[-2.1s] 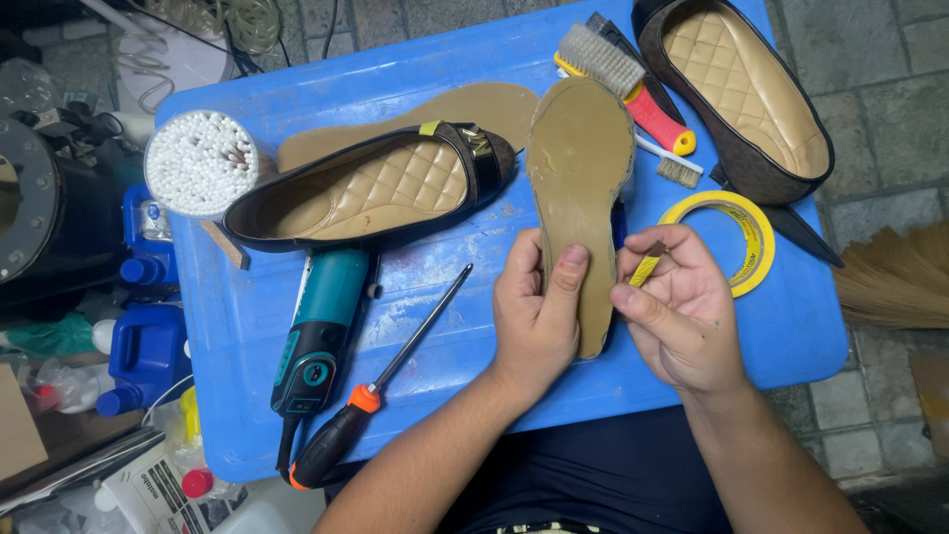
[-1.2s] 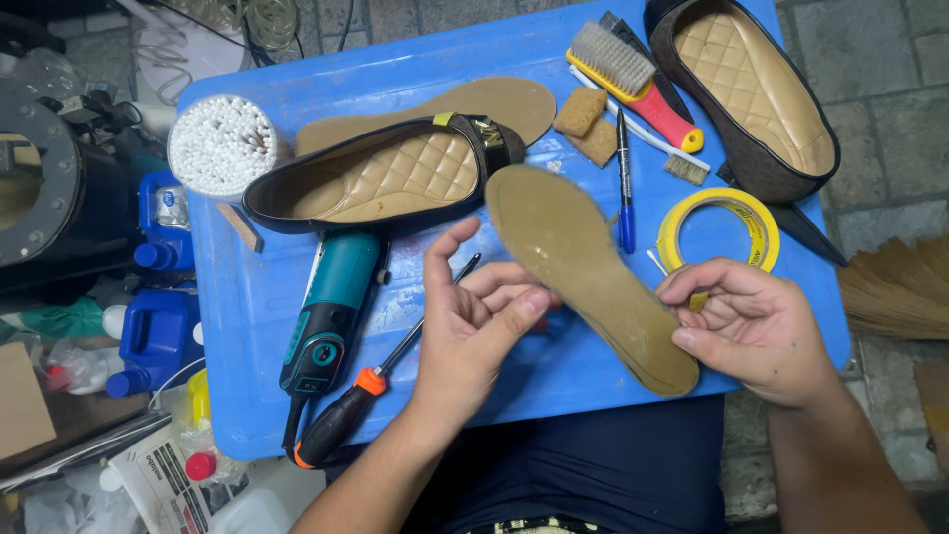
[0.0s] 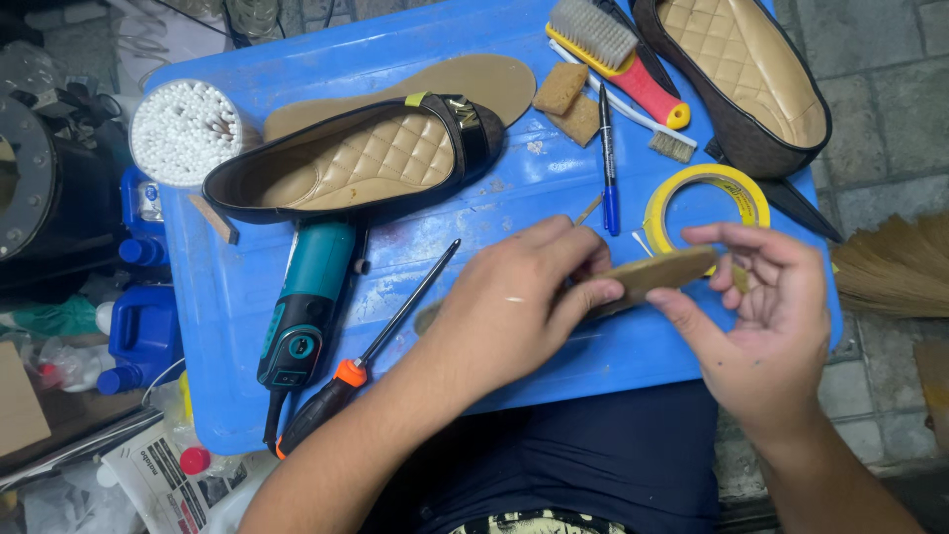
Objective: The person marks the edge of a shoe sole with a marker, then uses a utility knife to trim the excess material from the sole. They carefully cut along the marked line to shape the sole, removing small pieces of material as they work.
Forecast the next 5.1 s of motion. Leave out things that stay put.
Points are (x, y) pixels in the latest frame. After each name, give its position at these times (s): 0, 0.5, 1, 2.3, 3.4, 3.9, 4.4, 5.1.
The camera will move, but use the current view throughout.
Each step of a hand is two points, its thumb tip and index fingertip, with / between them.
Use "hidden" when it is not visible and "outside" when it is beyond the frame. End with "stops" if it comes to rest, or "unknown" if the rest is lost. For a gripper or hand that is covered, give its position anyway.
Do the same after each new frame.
tan shoe sole with marked edge: (605, 292) (580, 267) (549, 293) (567, 267) stops
small knife blade wrapped in yellow tape: (740, 277) (614, 209) (532, 238) (506, 286) (499, 290) (499, 290) (497, 290) (489, 288)
left hand: (613, 298)/(592, 272) (532, 246)/(534, 240) (459, 299)/(448, 279) (463, 279)/(465, 258) stops
right hand: (653, 298)/(731, 230) (585, 214)/(593, 192) (513, 254)/(516, 240) (513, 298)/(509, 282) (508, 301)/(502, 285) (507, 302)/(504, 289) (506, 301)/(505, 290) (498, 299)/(497, 288)

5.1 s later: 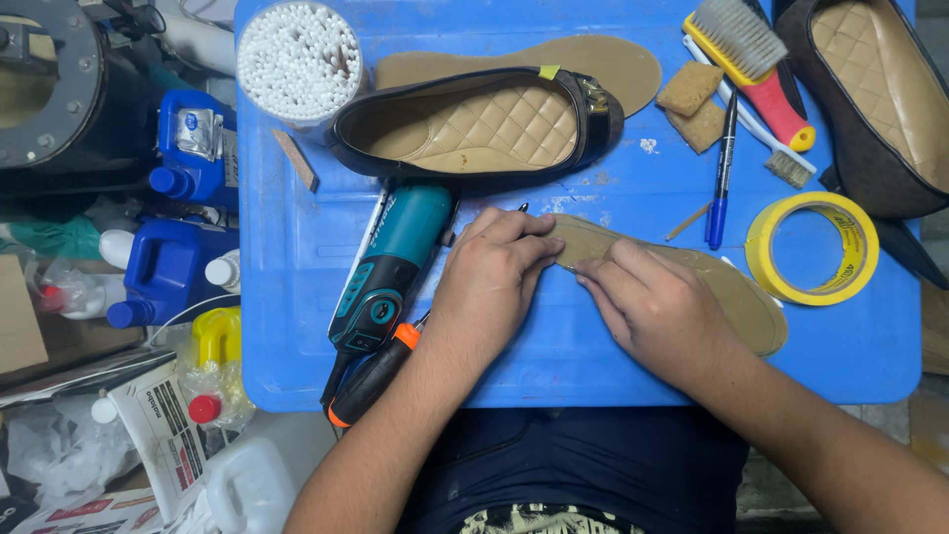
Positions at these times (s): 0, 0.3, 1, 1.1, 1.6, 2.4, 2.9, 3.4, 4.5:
tan shoe sole with marked edge: (670, 267) (670, 269) (675, 265) (675, 262) (672, 261) (667, 260) (666, 261) (667, 263) (687, 252)
small knife blade wrapped in yellow tape: (575, 271) (577, 273) hidden hidden hidden hidden hidden hidden (855, 300)
left hand: (550, 258)/(559, 242) (550, 259)/(559, 243) (545, 255)/(557, 242) (541, 256)/(554, 243) (532, 255)/(551, 242) (531, 256)/(551, 241) (531, 254)/(551, 242) (532, 256)/(549, 243) (630, 336)/(628, 281)
right hand: (583, 285)/(585, 273) (582, 288)/(587, 273) (589, 286)/(583, 271) (592, 289)/(586, 274) (603, 293)/(585, 273) (614, 299)/(593, 280) (617, 301)/(598, 279) (604, 302)/(609, 288) (814, 298)/(804, 258)

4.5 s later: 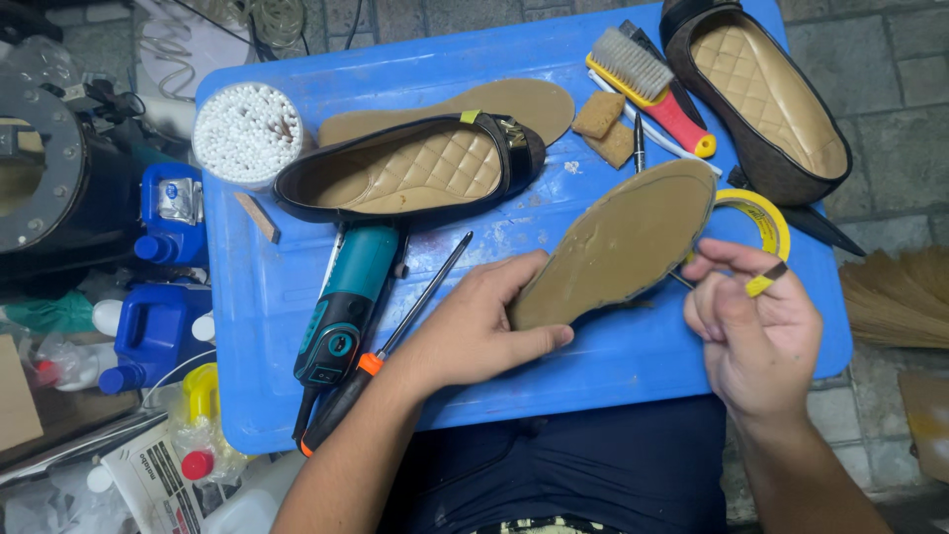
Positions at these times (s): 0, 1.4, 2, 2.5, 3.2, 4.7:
tan shoe sole with marked edge: (605, 255) (512, 326) (516, 339) (509, 334) (518, 346) (516, 354)
small knife blade wrapped in yellow tape: (764, 280) (572, 215) (575, 220) (571, 230) (550, 239) (560, 241)
left hand: (564, 339)/(560, 288) (525, 258)/(516, 240) (527, 260)/(512, 244) (523, 245)/(514, 235) (534, 258)/(519, 229) (536, 251)/(518, 238)
right hand: (729, 284)/(716, 248) (551, 236)/(540, 235) (553, 239)/(538, 239) (547, 239)/(536, 233) (554, 254)/(555, 232) (565, 254)/(572, 243)

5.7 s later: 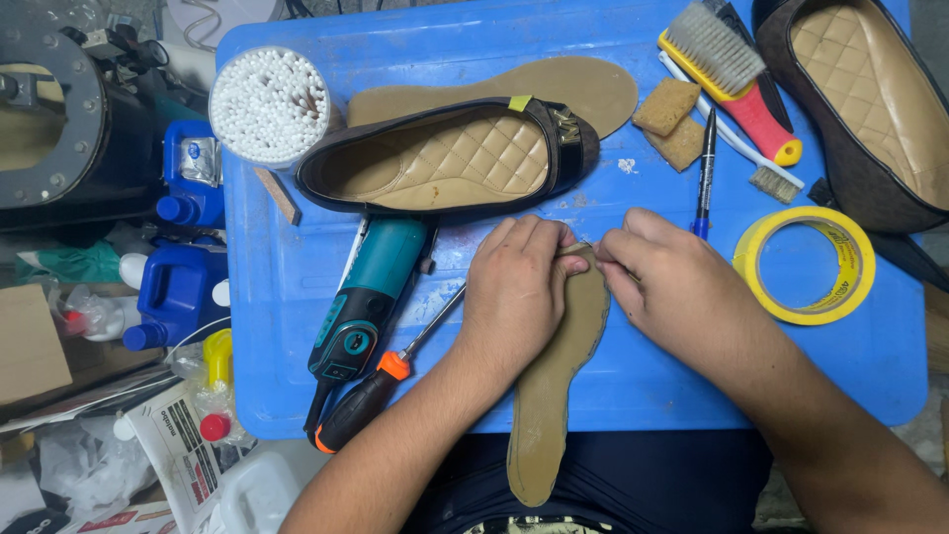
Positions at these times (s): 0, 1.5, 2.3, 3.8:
tan shoe sole with marked edge: (550, 374) (552, 367) (551, 355) (549, 374)
small knife blade wrapped in yellow tape: (596, 251) (657, 251) (656, 252) (599, 255)
right hand: (601, 270)/(604, 259) (618, 262)/(610, 266) (642, 255)/(650, 239) (600, 272)/(619, 277)

